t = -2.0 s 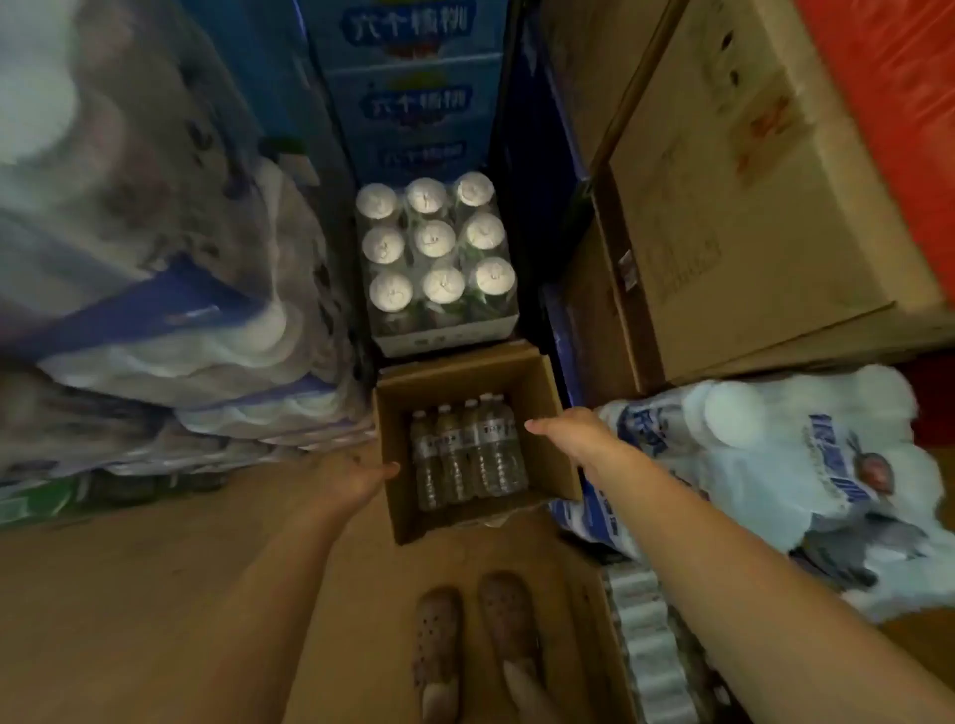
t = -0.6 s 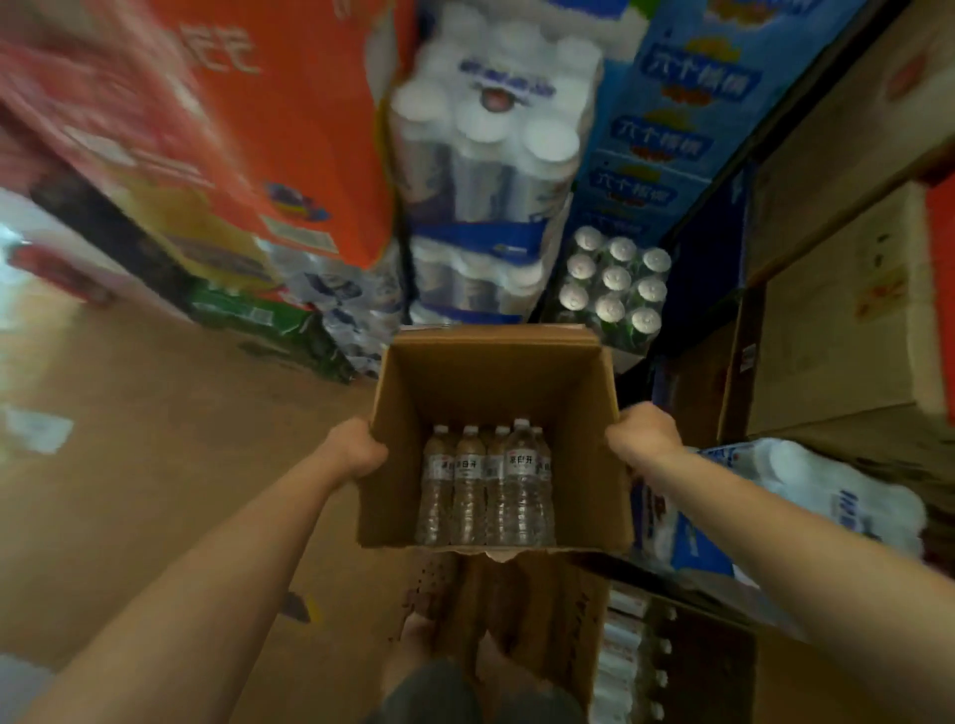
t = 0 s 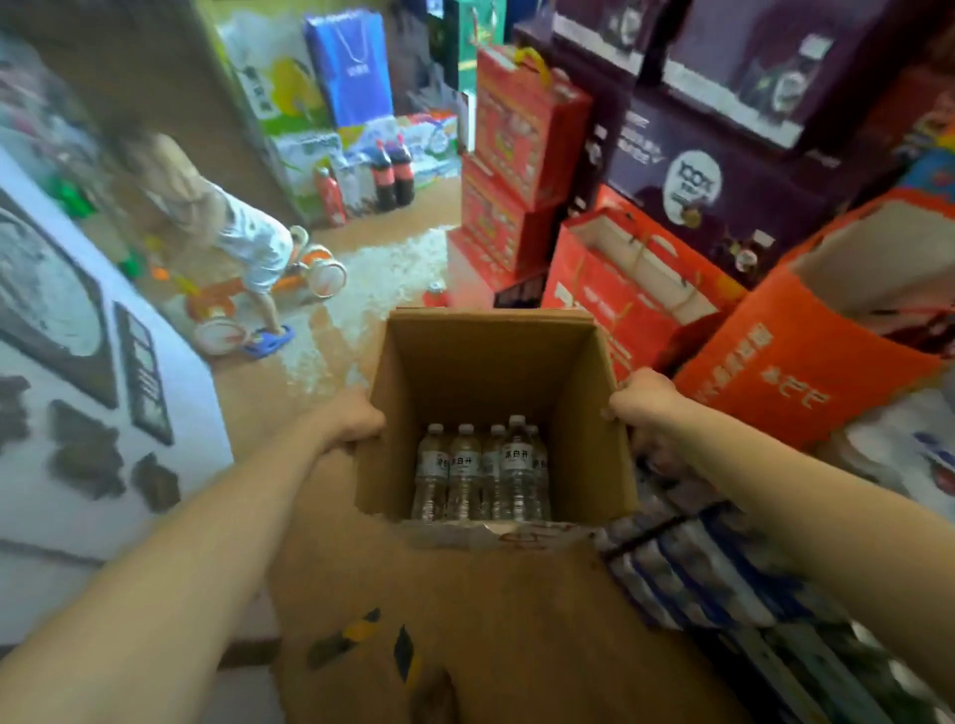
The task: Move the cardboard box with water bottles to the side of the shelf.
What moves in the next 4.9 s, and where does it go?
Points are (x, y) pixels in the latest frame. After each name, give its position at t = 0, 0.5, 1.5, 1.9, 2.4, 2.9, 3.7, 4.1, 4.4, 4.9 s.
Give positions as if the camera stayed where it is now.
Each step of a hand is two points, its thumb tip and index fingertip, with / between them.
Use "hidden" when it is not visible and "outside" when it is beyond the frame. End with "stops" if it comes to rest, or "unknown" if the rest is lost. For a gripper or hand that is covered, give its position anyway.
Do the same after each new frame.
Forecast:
white cardboard box with red characters: (494, 427) (329, 233) (220, 8) outside outside outside outside outside outside outside
left hand: (382, 426)/(383, 424) (220, 228)/(221, 225) outside outside outside outside outside outside outside outside
right hand: (606, 411)/(611, 415) (422, 191)/(424, 190) outside outside outside outside outside outside outside unknown

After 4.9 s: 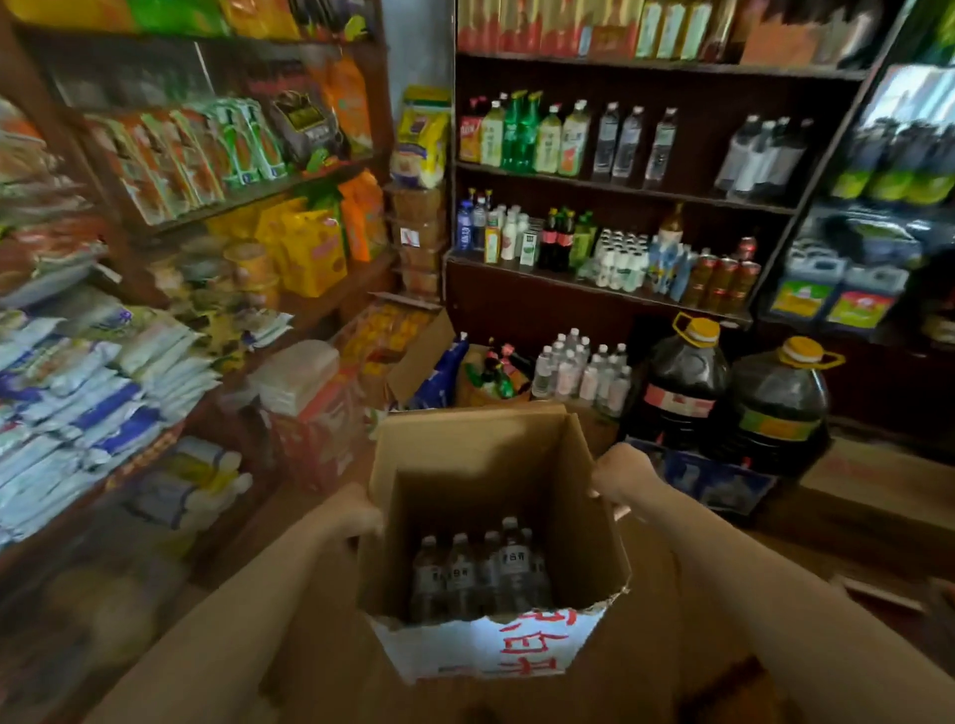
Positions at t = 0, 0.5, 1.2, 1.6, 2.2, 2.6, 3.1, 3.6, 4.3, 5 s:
white cardboard box with red characters: (491, 537) (477, 376) (455, 373) (457, 390) (453, 364) hidden hidden hidden hidden hidden
left hand: (377, 532)/(380, 528) (420, 403)/(419, 407) (435, 411)/(429, 416) (445, 420)/(444, 428) (429, 380)/(423, 394) (383, 360)/(374, 373) (387, 588)/(372, 645) unknown

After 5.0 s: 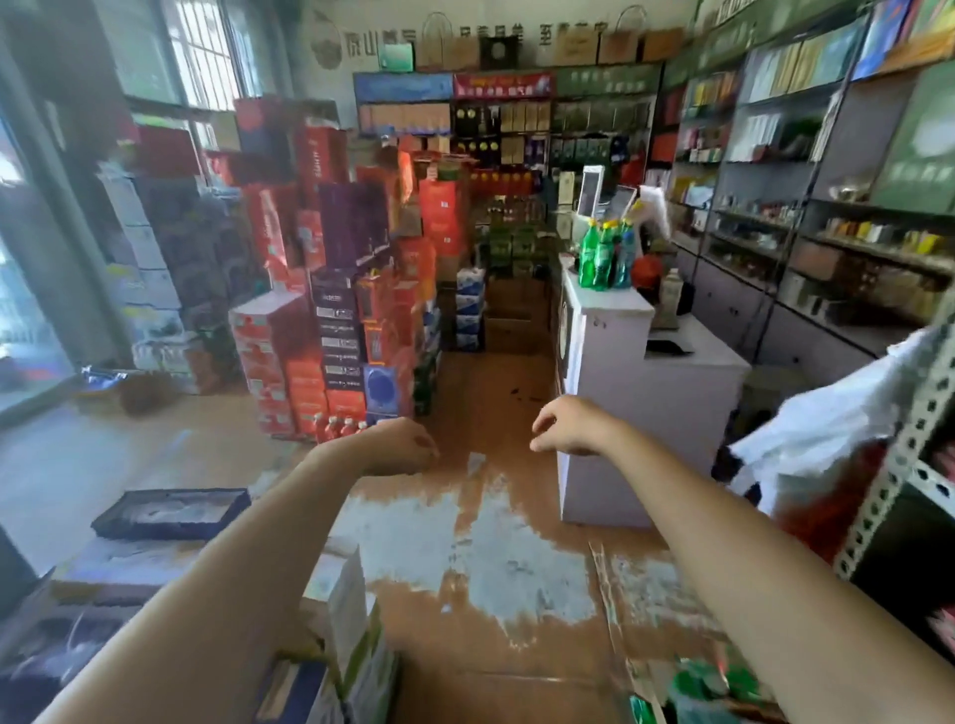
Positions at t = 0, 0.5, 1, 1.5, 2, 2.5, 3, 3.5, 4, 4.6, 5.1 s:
wide brown cardboard box: (512, 334) (512, 334) (512, 334) (512, 334) (512, 334) (512, 334) (512, 334) (512, 334) (506, 335) (513, 312) (520, 293)
left hand: (432, 451)/(433, 461) (461, 308)/(457, 314) (481, 267)/(481, 273) (482, 249)/(481, 253) (496, 244)/(495, 248) (497, 250)/(495, 253) (495, 278)/(492, 276) (494, 310)/(490, 314) (486, 320)/(482, 323) (486, 301)/(484, 304) (492, 284)/(491, 283)
right hand: (528, 447)/(529, 436) (511, 308)/(514, 307) (517, 266)/(520, 267) (510, 246)/(513, 247) (516, 244)/(519, 245) (518, 247)/(520, 248) (522, 274)/(526, 278) (525, 310)/(528, 314) (529, 322)/(533, 325) (530, 294)/(533, 296) (536, 276)/(537, 278)

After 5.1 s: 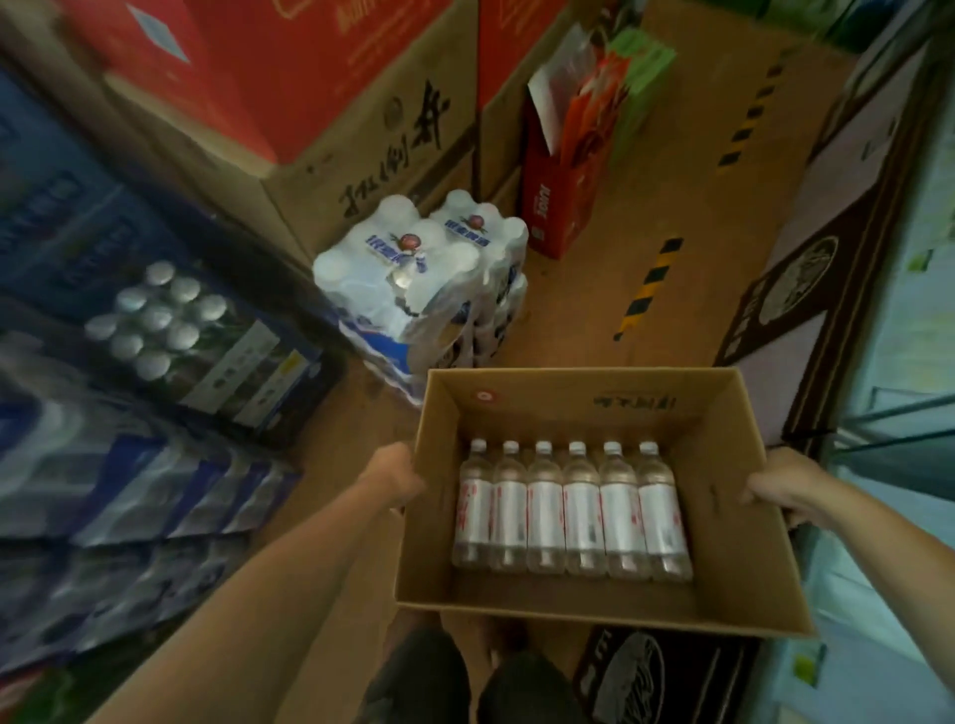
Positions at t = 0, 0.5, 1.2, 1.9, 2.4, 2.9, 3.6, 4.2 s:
wide brown cardboard box: (594, 500) (389, 501) outside hidden hidden hidden hidden hidden
left hand: (423, 485)/(419, 473) (114, 649)/(114, 633) unknown
right hand: (744, 502)/(742, 488) (573, 427)/(572, 409) outside unknown

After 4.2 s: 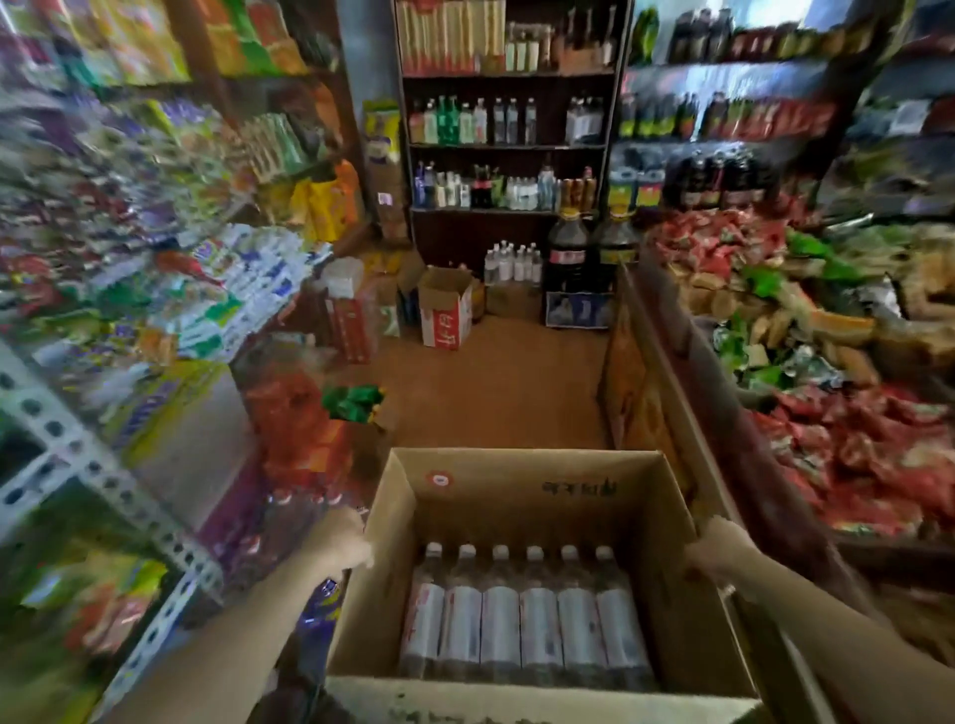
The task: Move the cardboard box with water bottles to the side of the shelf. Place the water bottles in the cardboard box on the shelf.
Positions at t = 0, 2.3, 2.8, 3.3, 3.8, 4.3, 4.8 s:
wide brown cardboard box: (533, 594) (435, 347) (440, 360) (437, 349) (441, 375) stops
water bottle with white and red label: (579, 620) (579, 620) (579, 620) (579, 620) (579, 620) (437, 356) (434, 336)
left hand: (374, 566)/(361, 561) (433, 349)/(431, 355) (421, 354)/(423, 354) (417, 330)/(411, 335) (421, 338)/(421, 338) (420, 350)/(421, 357) (423, 326)/(423, 328)
right hand: (689, 554)/(696, 560) (428, 285)/(431, 287) (437, 312)/(438, 313) (439, 308)/(438, 308) (441, 343)/(441, 346) (443, 360)/(446, 362) (444, 342)/(446, 347)

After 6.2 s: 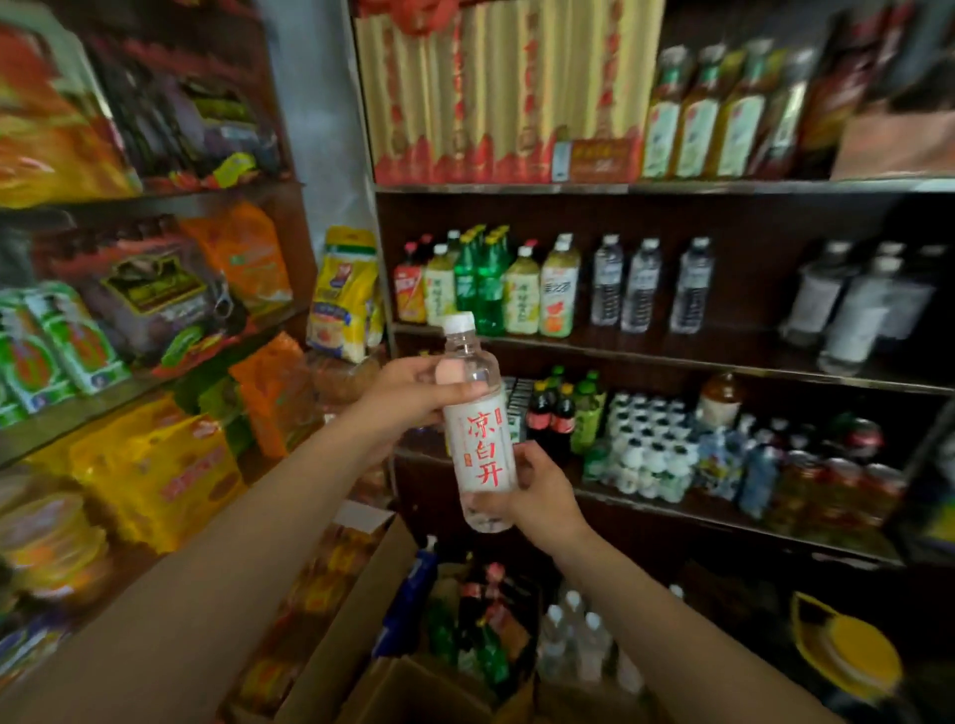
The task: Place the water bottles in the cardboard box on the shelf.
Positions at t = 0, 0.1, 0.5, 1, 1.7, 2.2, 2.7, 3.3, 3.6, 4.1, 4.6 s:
water bottle with white and red label: (477, 425) (543, 389) (770, 309) (891, 308) (934, 326) (927, 304) (936, 304) (948, 288) stops
water bottle with white and red label: (858, 315) (858, 315) (858, 315) (858, 315) (858, 315) (858, 315) (858, 315) (858, 315) (857, 321) (850, 321) (913, 325)
left hand: (486, 391)/(485, 372) (555, 357)/(550, 338) (804, 285)/(799, 260) (925, 284)/(906, 271) outside/(954, 296) (951, 294)/(930, 269) outside/(944, 292) (885, 273)/(871, 242) (902, 306)/(883, 287) (886, 307)/(870, 291) (944, 309)/(935, 290)
right hand: (462, 503)/(496, 462) (525, 467)/(556, 425) (739, 375)/(769, 349) (860, 356)/(905, 340) (902, 357)/(925, 355) (921, 344)/(940, 332) (913, 350)/(948, 331) (873, 350)/(900, 331) (856, 358)/(894, 329) (846, 347)/(864, 331) (904, 350)/(928, 338)

